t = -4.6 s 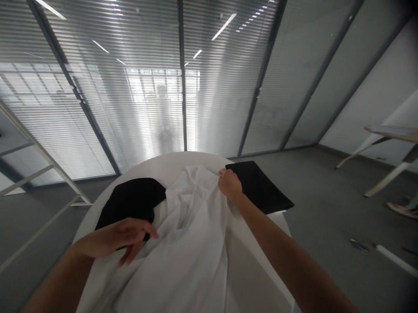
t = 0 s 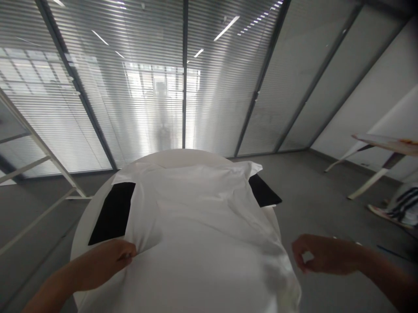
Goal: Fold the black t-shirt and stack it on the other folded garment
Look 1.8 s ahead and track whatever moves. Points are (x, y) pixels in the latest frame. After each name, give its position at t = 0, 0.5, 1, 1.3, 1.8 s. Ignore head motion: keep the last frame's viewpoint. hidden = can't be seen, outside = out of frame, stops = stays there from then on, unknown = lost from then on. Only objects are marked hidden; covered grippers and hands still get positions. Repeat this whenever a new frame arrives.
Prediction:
white shirt: hidden (192, 225) (189, 213) (186, 212) (185, 200)

